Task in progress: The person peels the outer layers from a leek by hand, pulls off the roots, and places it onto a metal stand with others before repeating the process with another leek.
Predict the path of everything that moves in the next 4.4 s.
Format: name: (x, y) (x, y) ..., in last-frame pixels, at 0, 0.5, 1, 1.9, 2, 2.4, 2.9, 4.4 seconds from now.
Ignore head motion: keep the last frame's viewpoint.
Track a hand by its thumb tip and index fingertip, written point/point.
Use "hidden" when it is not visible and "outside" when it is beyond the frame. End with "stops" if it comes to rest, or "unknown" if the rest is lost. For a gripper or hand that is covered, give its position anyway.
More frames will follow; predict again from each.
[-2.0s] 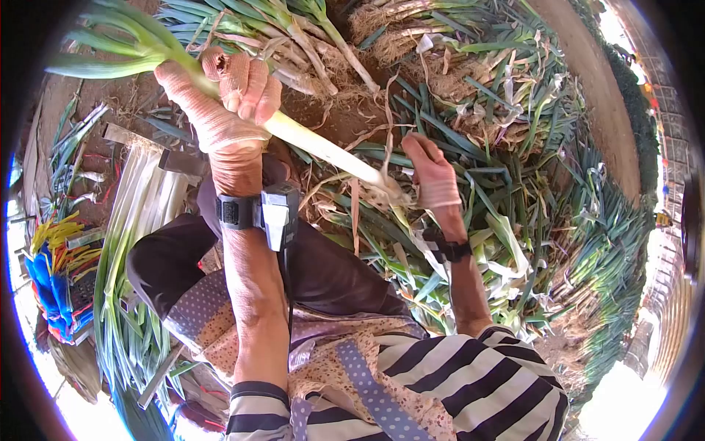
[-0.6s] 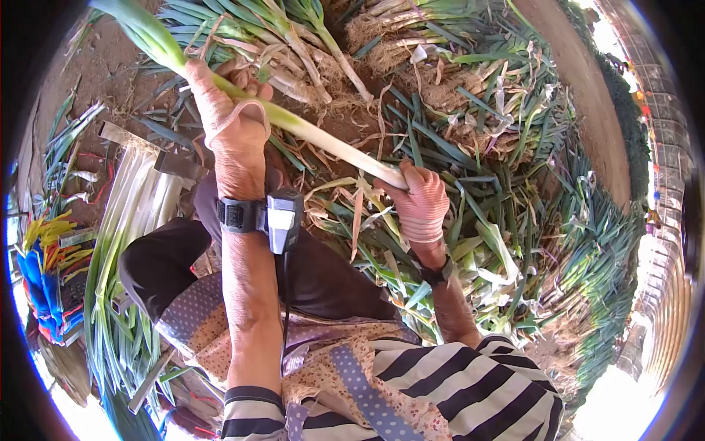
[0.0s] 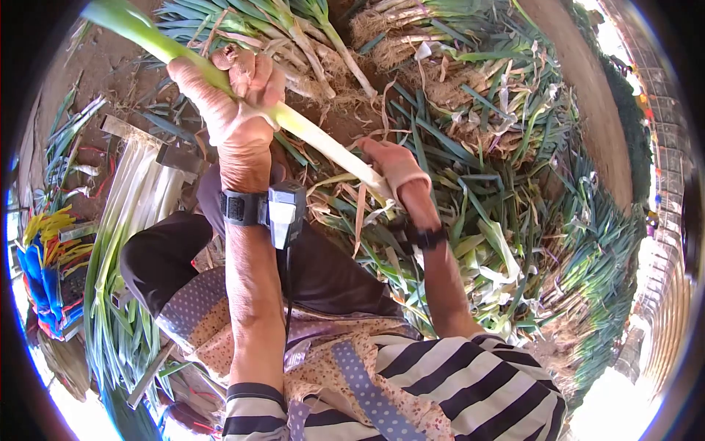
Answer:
left hand: (170, 67)/(232, 66) (183, 61)/(250, 60) (185, 69)/(264, 78) (190, 69)/(265, 83) (191, 60)/(264, 75) (195, 58)/(252, 69) (151, 75)/(210, 78) (154, 79)/(233, 76)
right hand: (367, 156)/(362, 146) (366, 146)/(375, 136) (328, 150)/(324, 142) (316, 144)/(313, 130) (335, 136)/(333, 126) (324, 170)/(343, 151) (453, 207)/(454, 201) (381, 193)/(380, 194)

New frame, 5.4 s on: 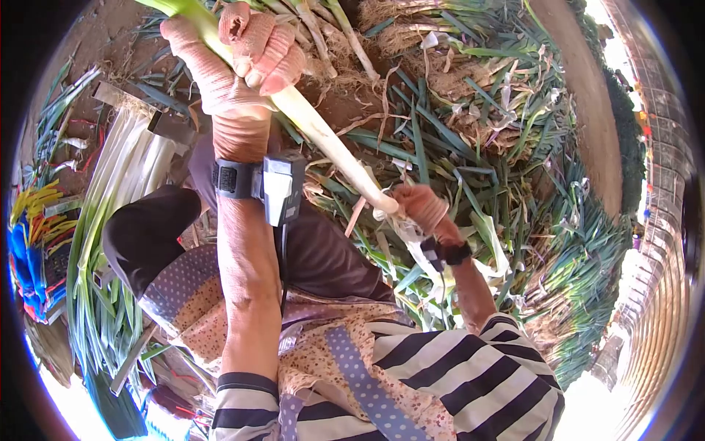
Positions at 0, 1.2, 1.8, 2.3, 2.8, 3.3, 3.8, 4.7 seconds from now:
long leek with green leaves: (275, 94) (284, 85) (136, 88) (77, 240) (125, 240) (124, 211) (124, 211) hidden
leek with fanned green leaves: hidden hidden hidden hidden hidden (203, 20) (273, 28) outside
left hand: (162, 36)/(247, 45) (184, 26)/(235, 41) unknown
right hand: (388, 202)/(384, 202) (393, 233)/(401, 232) (294, 181)/(299, 148) (104, 154)/(101, 129) (146, 142)/(144, 126) (230, 68)/(250, 59) (317, 84)/(325, 76) (311, 53)/(307, 54)

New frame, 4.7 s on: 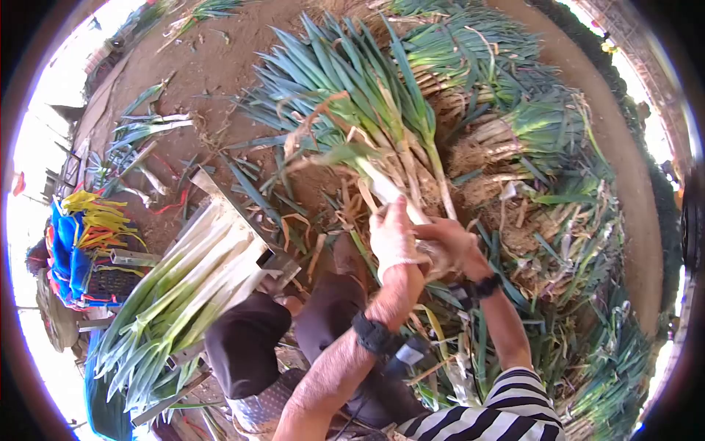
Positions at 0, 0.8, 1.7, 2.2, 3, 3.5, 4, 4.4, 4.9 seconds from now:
leek with fanned green leaves: (361, 160) (513, 260) (507, 197) (477, 283) (441, 267) (457, 274) (459, 303) (463, 315) (446, 301)
left hand: (397, 197)/(398, 207) (527, 284)/(513, 264) (485, 248)/(479, 246) (504, 267)/(502, 252) (403, 238)/(455, 239) (434, 278)/(469, 258) (443, 287)/(475, 304) (469, 271)/(488, 297) (426, 264)/(460, 304)
right hand: (422, 239)/(416, 231) (483, 368)/(496, 363) (502, 320)/(510, 315) (482, 349)/(506, 335) (540, 327)/(558, 316) (463, 289)/(478, 273) (444, 288)/(438, 285) (475, 303)/(462, 301) (447, 350)/(450, 344)

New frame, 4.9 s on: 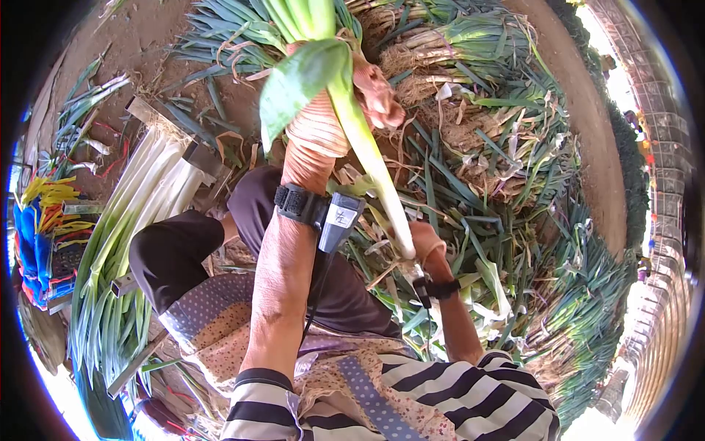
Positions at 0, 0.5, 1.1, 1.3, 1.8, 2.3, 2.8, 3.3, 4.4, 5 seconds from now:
leek with fanned green leaves: (350, 119) (314, 103) (316, 110) (325, 113) (325, 103) (334, 115) (328, 137) (318, 126) (333, 135) hidden
left hand: (301, 50)/(350, 92) (221, 68)/(271, 57) (217, 61)/(279, 56) (223, 62)/(287, 60) (247, 61)/(290, 62) (272, 58)/(323, 59) (216, 70)/(299, 85) (226, 71)/(293, 92) (242, 66)/(302, 73) unknown
right hand: (394, 237)/(396, 231) (441, 246)/(453, 238) (496, 221)/(481, 233) (506, 256)/(494, 264) (432, 215)/(473, 187) (364, 115)/(361, 113) (429, 168)/(423, 167) (407, 204)/(406, 204) (421, 216)/(433, 201) (389, 196)/(385, 194)

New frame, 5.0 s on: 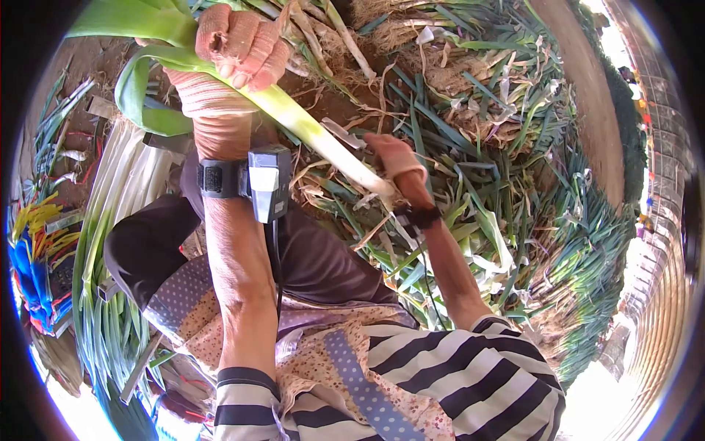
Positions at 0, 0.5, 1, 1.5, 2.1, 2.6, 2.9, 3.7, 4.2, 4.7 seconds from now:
leek with fanned green leaves: hidden hidden hidden (301, 90) (285, 95) (273, 98) (280, 102) (251, 64) (239, 62) (224, 69)
right hand: (368, 145)/(365, 144) (381, 139)/(381, 130) (375, 139)/(373, 130) (345, 128)/(340, 129) (391, 155)/(394, 134) (396, 180)/(398, 188) (403, 212)/(407, 207) (402, 205)/(403, 201) (464, 259)/(472, 237) (369, 178)/(391, 135)

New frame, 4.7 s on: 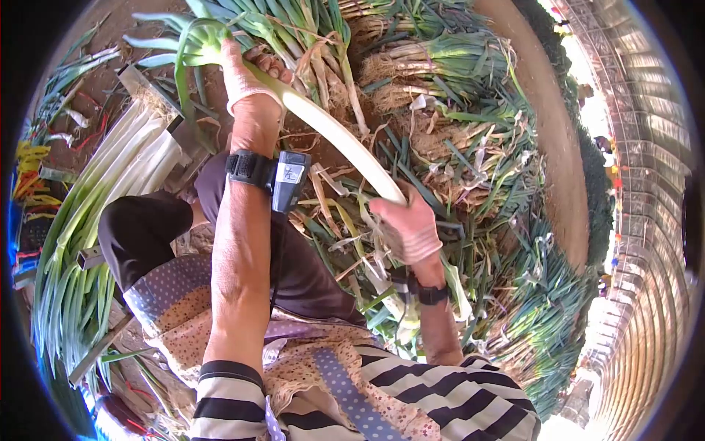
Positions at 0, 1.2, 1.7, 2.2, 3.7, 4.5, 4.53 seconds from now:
leek with fanned green leaves: (281, 93) (304, 68) (308, 75) hidden (108, 262) stops
left hand: (229, 39)/(255, 55) (238, 39)/(269, 55) (256, 47)/(301, 48) unknown
right hand: (369, 210)/(388, 182) (402, 210)/(432, 191) (461, 300)/(489, 263) unknown

